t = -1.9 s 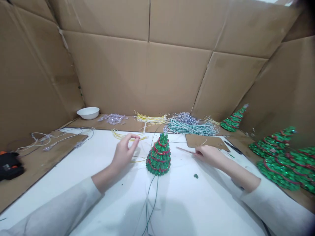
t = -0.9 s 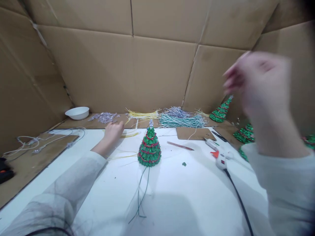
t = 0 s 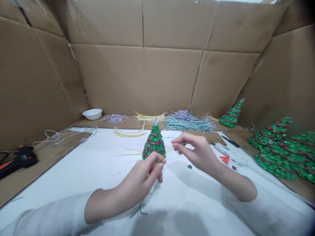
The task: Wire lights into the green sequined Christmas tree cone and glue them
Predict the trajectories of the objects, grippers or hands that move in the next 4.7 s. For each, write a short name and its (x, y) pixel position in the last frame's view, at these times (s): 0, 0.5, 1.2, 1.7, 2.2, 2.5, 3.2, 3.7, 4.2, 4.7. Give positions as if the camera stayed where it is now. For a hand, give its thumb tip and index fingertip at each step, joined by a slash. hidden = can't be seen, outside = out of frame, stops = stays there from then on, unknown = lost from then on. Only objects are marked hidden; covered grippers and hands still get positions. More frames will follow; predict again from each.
green sequined Christmas tree cone: (155, 143) (155, 143) (155, 143) (155, 145) (157, 150) (159, 152) (170, 133) (162, 136) (161, 136) (160, 139)
yellow-wired LED light: (166, 153) (166, 170) (179, 146) (180, 146) (179, 155) (178, 161) (176, 177) (168, 179) (186, 159) (188, 163)
left hand: (161, 165)/(163, 167) (167, 172)/(164, 183) (152, 131)/(148, 127) (156, 120)/(152, 121) (158, 121)/(155, 122) (161, 122)/(158, 125) (167, 163)/(162, 158) (166, 156)/(165, 144) (149, 140)/(154, 145) (146, 134)/(155, 134)
right hand: (174, 144)/(174, 148) (172, 165)/(174, 173) (182, 148)/(184, 152) (181, 144)/(184, 150) (168, 147)/(164, 149) (171, 171)/(158, 147) (170, 143)/(167, 132) (181, 133)/(160, 134) (180, 129)/(171, 132) (176, 129)/(172, 134)

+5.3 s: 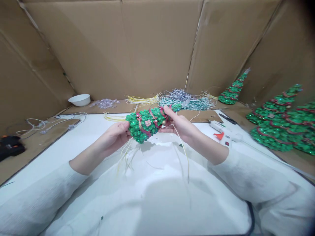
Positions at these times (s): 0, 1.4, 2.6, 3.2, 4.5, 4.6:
green sequined Christmas tree cone: (149, 122) (150, 125) (145, 124) (145, 126) (146, 131) (147, 131)
yellow-wired LED light: (183, 147) (172, 141) (153, 136) (151, 137) (155, 133) (156, 133)
left hand: (132, 122)/(141, 122) (139, 131)/(145, 128) (145, 138)/(144, 128) (146, 138)/(146, 130) (154, 136)/(154, 133) (154, 136)/(154, 133)
right hand: (163, 105)/(162, 117) (172, 105)/(166, 114) (157, 134)/(154, 137) (154, 134)/(154, 137) (156, 134)/(158, 136) (158, 134)/(157, 136)

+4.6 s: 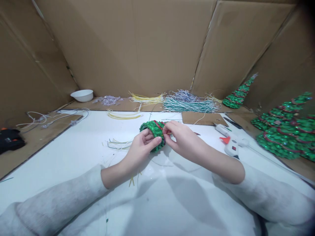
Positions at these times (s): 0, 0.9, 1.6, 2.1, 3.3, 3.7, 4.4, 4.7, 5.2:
yellow-wired LED light: (163, 134) (163, 130) (162, 128) (163, 129) (167, 127) (168, 127) (164, 129) (166, 128) (165, 127)
left hand: (164, 137)/(162, 134) (158, 129)/(160, 132) (155, 132)/(161, 131) (155, 132)/(160, 136) (158, 134)/(156, 144) (158, 135)/(158, 140) (158, 137)/(157, 138) (156, 137)/(156, 136) (155, 136)/(154, 139)
right hand: (166, 135)/(165, 137) (166, 129)/(164, 132) (164, 128)/(169, 130) (169, 127)/(167, 130) (175, 121)/(177, 127) (177, 120)/(181, 124) (166, 119)/(169, 125) (174, 124)/(179, 127) (172, 123)/(172, 126)

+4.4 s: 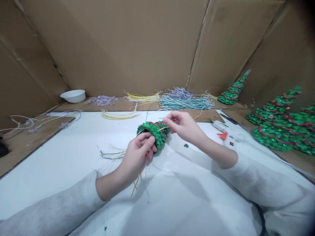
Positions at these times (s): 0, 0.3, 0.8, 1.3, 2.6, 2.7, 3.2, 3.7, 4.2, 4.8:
yellow-wired LED light: (162, 128) (165, 127) (163, 126) (162, 127) (142, 169) (141, 170) (137, 172) (138, 170) stops
left hand: (156, 137)/(156, 137) (155, 136)/(154, 136) (153, 136)/(153, 139) (156, 138)/(154, 141) (154, 133)/(156, 138) (155, 134)/(156, 136) (157, 136)/(158, 133) (158, 135)/(159, 131) stops
right hand: (164, 117)/(168, 124) (173, 123)/(178, 126) (170, 121)/(170, 125) (168, 124)/(168, 122) (162, 129)/(160, 131) (162, 129)/(160, 130) (160, 128)/(161, 132) (162, 128)/(160, 131) (162, 130)/(159, 131) (161, 130)/(156, 131)

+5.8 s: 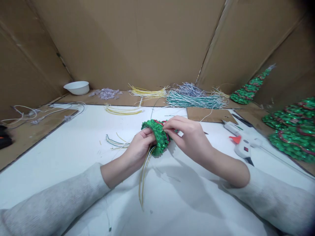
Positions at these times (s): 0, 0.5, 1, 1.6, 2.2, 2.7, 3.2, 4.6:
yellow-wired LED light: (143, 172) (144, 173) (144, 173) (145, 174) (147, 176) (149, 174) (149, 177) (153, 181)
right hand: (168, 130)/(164, 135) (168, 128)/(166, 134) (167, 130)/(164, 136) (158, 148)/(164, 138) (157, 147)/(162, 138) (158, 147)/(163, 131) (160, 144)/(163, 134) (162, 142)/(164, 132)

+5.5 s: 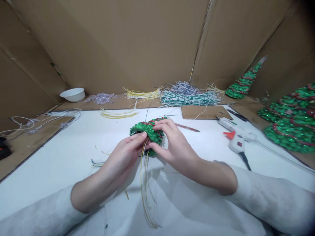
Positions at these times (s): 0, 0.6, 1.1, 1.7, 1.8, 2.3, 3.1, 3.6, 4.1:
yellow-wired LED light: (143, 182) (143, 182) (144, 186) (148, 189) (148, 189) (146, 187) (146, 184) (149, 184) (149, 184)
left hand: (148, 133)/(153, 138) (144, 143)/(150, 140) unknown
right hand: (152, 143)/(151, 132) (144, 159)/(144, 148) (132, 179)/(140, 140) (133, 184)/(145, 140) (133, 183)/(145, 141) (135, 180)/(146, 143) (141, 175)/(146, 144) (147, 170)/(151, 148) (148, 170)/(152, 148)

